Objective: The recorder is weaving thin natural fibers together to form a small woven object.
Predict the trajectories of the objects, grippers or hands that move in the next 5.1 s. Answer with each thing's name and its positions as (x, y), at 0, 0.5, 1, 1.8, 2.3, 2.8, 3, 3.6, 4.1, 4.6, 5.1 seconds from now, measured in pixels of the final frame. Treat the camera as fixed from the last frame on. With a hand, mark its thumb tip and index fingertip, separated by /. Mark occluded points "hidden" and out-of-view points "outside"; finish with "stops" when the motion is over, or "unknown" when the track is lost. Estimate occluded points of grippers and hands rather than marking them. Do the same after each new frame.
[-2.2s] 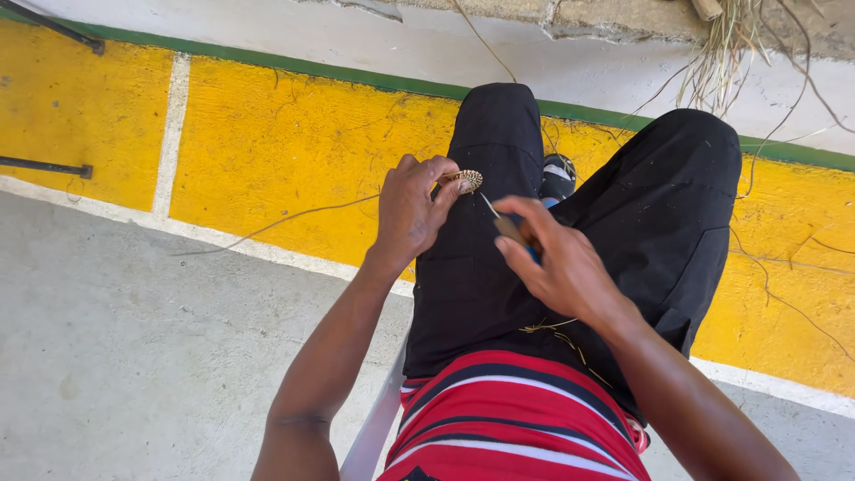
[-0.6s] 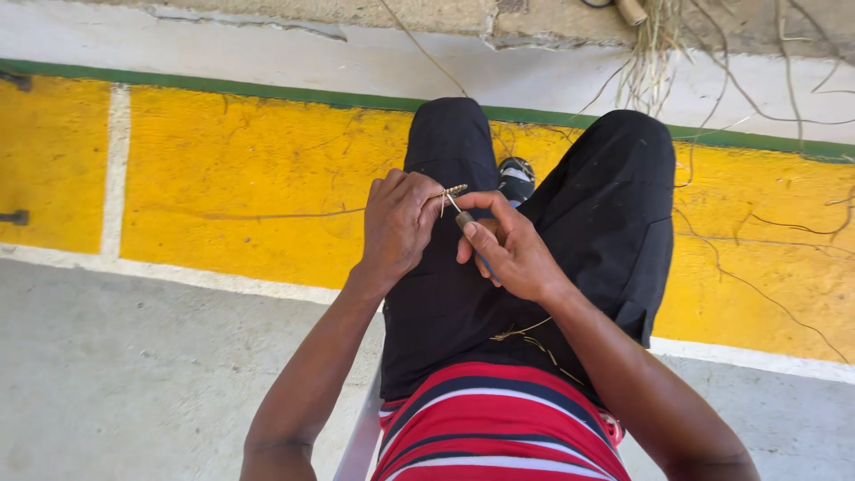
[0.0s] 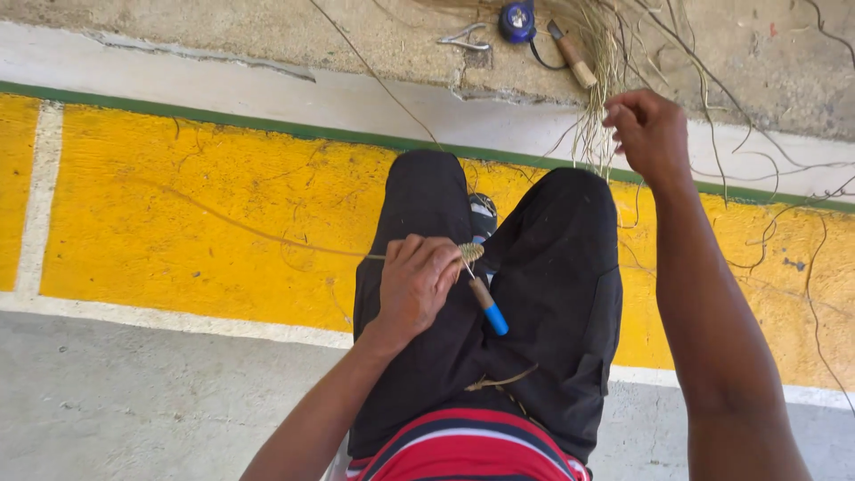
small round woven fiber piece: (469, 251) (470, 249) (469, 247) (471, 246) (474, 245) (478, 239) (475, 238) (486, 235) stops
awl with blue and brown handle: (488, 303) (489, 299) (490, 299) (495, 299) (494, 299) (497, 294) stops
long thin pale fiber strand: hidden hidden hidden hidden hidden hidden hidden (507, 228) (469, 239) (483, 287) (475, 310)
left hand: (459, 265)/(458, 252) (458, 257)/(455, 239) (457, 255)/(452, 235) (459, 253)/(453, 235) (462, 254)/(456, 235) (464, 249)/(460, 231) (466, 247)/(461, 230) (461, 258)/(477, 224) (405, 162)/(408, 178) (348, 134)/(355, 148) (340, 147)/(353, 160)
right hand: (616, 105)/(609, 106) (564, 62)/(577, 44) (571, 44)/(581, 30) (602, 35)/(602, 32) (619, 26)/(618, 21) (680, 14)/(682, 21) outside (505, 217)/(498, 220) (539, 313)/(535, 313) (600, 408)/(608, 414) (610, 413)/(617, 418)

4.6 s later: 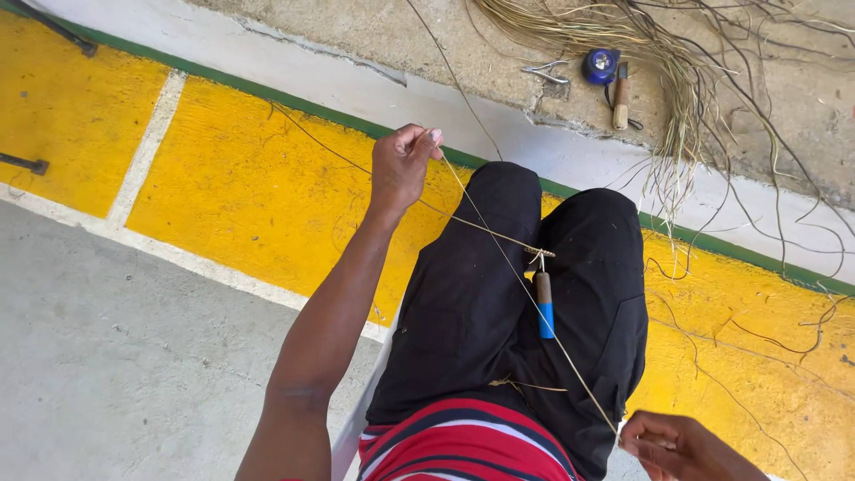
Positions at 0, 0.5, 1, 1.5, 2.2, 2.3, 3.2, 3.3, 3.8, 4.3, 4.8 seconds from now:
small knife with wooden handle: (621, 98) (621, 98) (621, 98) (621, 98) (621, 98) (621, 98) (664, 180) (630, 203) (584, 226) (645, 202) (619, 245)
long thin pale fiber strand: (529, 291) (521, 306) (456, 364) (454, 351) (470, 329) (474, 327) (479, 322) (483, 329) (495, 336) stops
left hand: (439, 130)/(440, 146) (432, 138)/(437, 154) (513, 241)/(503, 255) (501, 231)/(503, 246) (501, 223)/(506, 236) (500, 222)/(505, 234) (522, 203)/(525, 218) (535, 206)/(536, 225) (547, 222)/(549, 244) (535, 223)/(536, 244) (525, 224)/(523, 230)
right hand: (624, 437)/(630, 447) (631, 447)/(637, 456) (549, 230)/(531, 210) (543, 198)/(541, 192) (552, 183)/(547, 188) (589, 150)/(582, 157) (669, 171)/(653, 157) (643, 200)/(626, 194) (577, 230)/(580, 210) (628, 198)/(636, 176) (600, 211)/(596, 201)

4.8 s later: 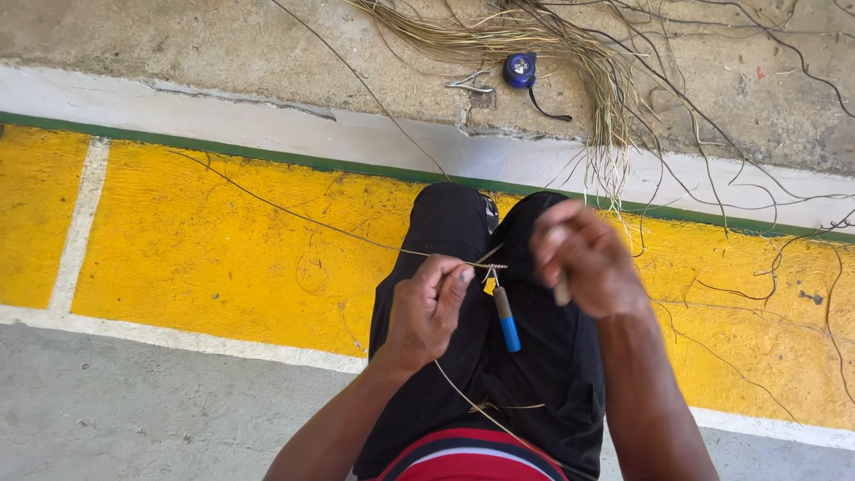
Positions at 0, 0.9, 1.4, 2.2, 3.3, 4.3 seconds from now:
small round woven fiber piece: (494, 266) (494, 266) (494, 266) (491, 288) (521, 321) (515, 319)
awl with blue and brown handle: (506, 317) (506, 317) (506, 317) (504, 339) (532, 460) (532, 460)
small knife with wooden handle: (560, 281) (555, 218) (556, 182) (557, 133) stops
long thin pale fiber strand: (461, 393) (443, 395) (417, 407) hidden (589, 365) (598, 371)
left hand: (468, 270)/(469, 274) (416, 253)/(418, 257) (441, 272)/(441, 279) (489, 292)/(485, 284) (513, 313)/(514, 309) (513, 309)/(511, 305)
right hand: (539, 243)/(533, 233) (545, 207)/(538, 196) (531, 114)/(532, 116) (771, 274)/(741, 282) (532, 332)/(541, 329) (529, 330)/(534, 323)

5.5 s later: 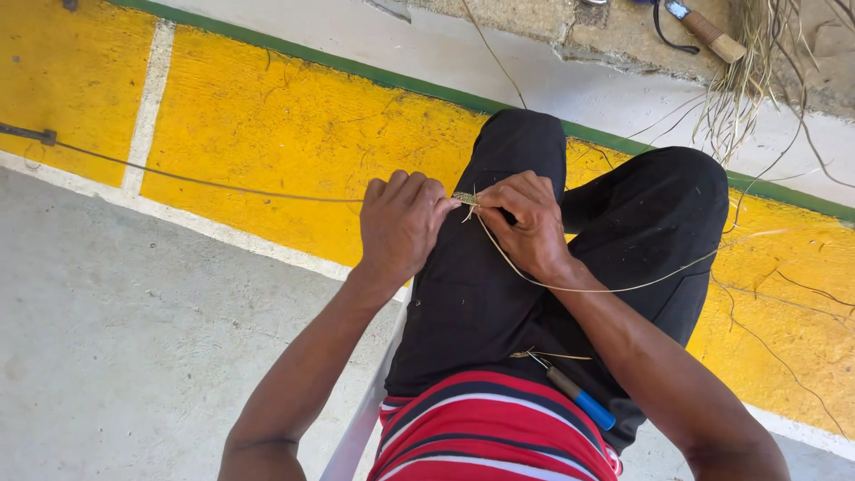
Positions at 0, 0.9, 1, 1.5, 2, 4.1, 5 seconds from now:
long thin pale fiber strand: (601, 291) (606, 294) (605, 294) (640, 246) (545, 260) hidden (636, 224)
left hand: (460, 206)/(438, 199) (461, 203)/(463, 195) (461, 203)/(464, 193) (462, 211)/(463, 197) (472, 211)/(477, 196) (460, 200)/(468, 195) (469, 216)/(466, 197)
right hand: (474, 211)/(480, 203) (475, 208)/(482, 200) (478, 210)/(482, 200) (474, 199)/(473, 192) (546, 46)/(536, 64) unknown

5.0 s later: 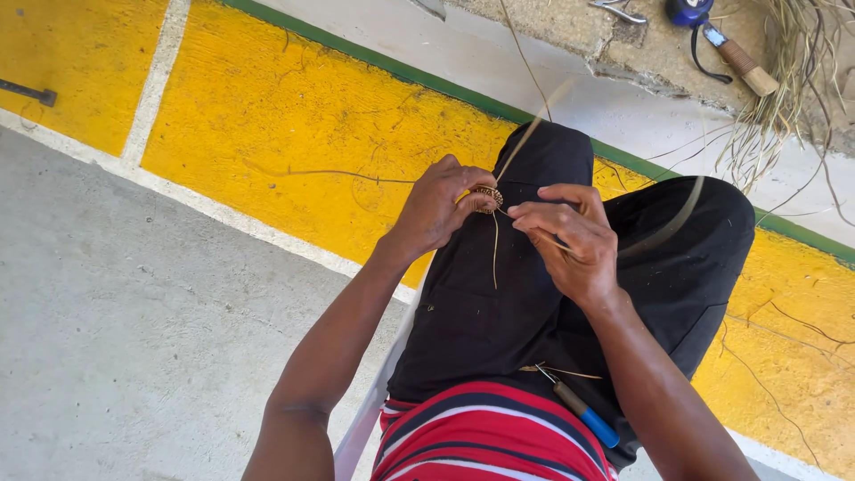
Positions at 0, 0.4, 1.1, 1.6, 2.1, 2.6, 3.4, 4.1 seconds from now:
small round woven fiber piece: (486, 199) (489, 201) (497, 209) (502, 204) (506, 209) (503, 208) (491, 205) (493, 210)
awl with blue and brown handle: (585, 413) (585, 413) (585, 413) (567, 401) (569, 274) (536, 250) (528, 235) (528, 248)
long thin pale fiber strand: (668, 227) (714, 272) (719, 265) (442, 299) (620, 237) (588, 243) (612, 232) (607, 239)
left hand: (495, 206)/(494, 187) (495, 209)/(497, 187) (492, 211)/(506, 189) (500, 197)/(499, 188) (511, 217)/(503, 199) (504, 219)/(500, 202) (495, 224)/(488, 196) (493, 213)/(491, 204)
right hand: (520, 227)/(521, 221) (518, 217)/(519, 212) (515, 209)/(518, 202) (562, 413)/(569, 391) (547, 275)/(552, 238) (517, 247)/(514, 223) (510, 236)/(511, 211) (507, 249)/(507, 216)

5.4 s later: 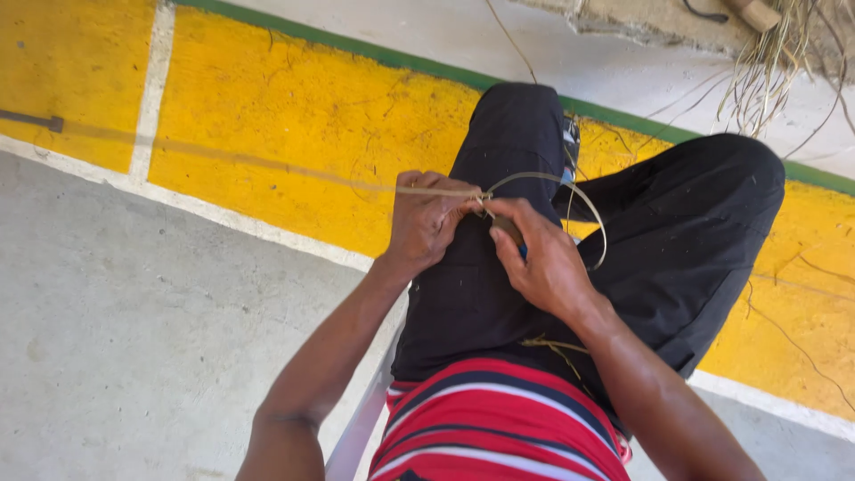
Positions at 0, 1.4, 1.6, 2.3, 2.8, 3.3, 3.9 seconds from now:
awl with blue and brown handle: (509, 232) (495, 342) stops
long thin pale fiber strand: (594, 214) (631, 266) (611, 267) (634, 222) (614, 232) (614, 228) (618, 222)
right hand: (493, 234)/(489, 204) (491, 215)/(490, 214) stops

